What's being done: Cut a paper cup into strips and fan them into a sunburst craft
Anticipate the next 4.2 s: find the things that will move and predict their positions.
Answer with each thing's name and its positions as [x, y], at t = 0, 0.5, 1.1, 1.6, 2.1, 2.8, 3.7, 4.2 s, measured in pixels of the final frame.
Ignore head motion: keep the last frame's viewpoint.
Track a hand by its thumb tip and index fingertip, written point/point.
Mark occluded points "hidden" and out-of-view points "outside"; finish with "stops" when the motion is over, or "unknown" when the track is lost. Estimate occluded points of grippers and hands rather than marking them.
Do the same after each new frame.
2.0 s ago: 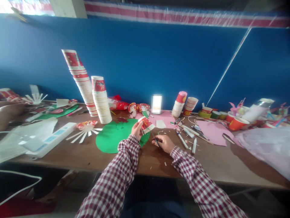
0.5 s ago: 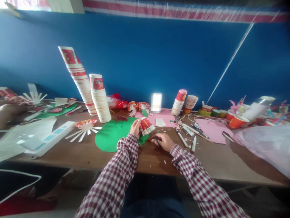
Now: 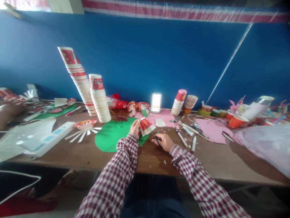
red and white paper cup with slits: [146, 126] [148, 128] [148, 127] [150, 129] [150, 129] [149, 129] [139, 123] [140, 123]
left hand: [142, 120]/[143, 120] [143, 120]/[144, 121] [144, 120]/[144, 121] [145, 121]/[146, 122] [146, 122]/[146, 123] [145, 121]/[145, 122] [131, 118]/[138, 117] [134, 118]/[138, 117]

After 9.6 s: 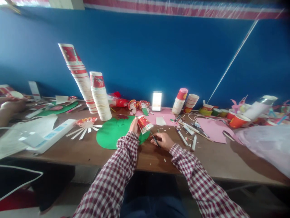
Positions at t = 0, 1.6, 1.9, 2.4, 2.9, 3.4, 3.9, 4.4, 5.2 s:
red and white paper cup with slits: hidden [145, 124] [145, 124] [146, 125] [146, 125] [147, 125] [148, 126] [149, 127] [150, 128]

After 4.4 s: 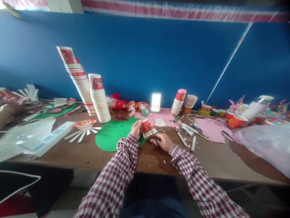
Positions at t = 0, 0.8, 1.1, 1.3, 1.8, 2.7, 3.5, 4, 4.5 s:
red and white paper cup with slits: [148, 128] [149, 129] [150, 129] [150, 129] [149, 129] [149, 129] [142, 124] [137, 123] [138, 123]
black-handled scissors: [156, 138] [156, 138] [157, 139] [157, 139] [157, 139] [157, 139] [155, 140] [159, 132] [156, 134]
left hand: [143, 120]/[144, 122] [145, 120]/[144, 122] [145, 121]/[145, 123] [145, 121]/[145, 123] [145, 121]/[145, 122] [145, 120]/[146, 122] [135, 117]/[136, 118] [130, 117]/[133, 117] [132, 118]/[134, 117]
right hand: [151, 141]/[152, 142] [152, 140]/[153, 142] [152, 140]/[153, 142] [152, 140]/[153, 141] [152, 140]/[154, 141] [151, 140]/[152, 142] [150, 143]/[151, 138] [156, 133]/[162, 136] [155, 136]/[159, 136]

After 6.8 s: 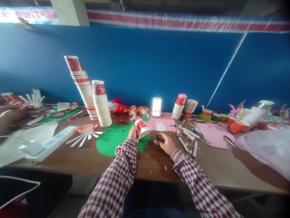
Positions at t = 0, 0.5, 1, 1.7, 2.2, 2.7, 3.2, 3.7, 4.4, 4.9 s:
right hand: [155, 141]/[156, 136] [154, 144]/[154, 138] [154, 143]/[154, 137] [154, 143]/[154, 138] [154, 144]/[154, 138] [153, 146]/[152, 140] stops

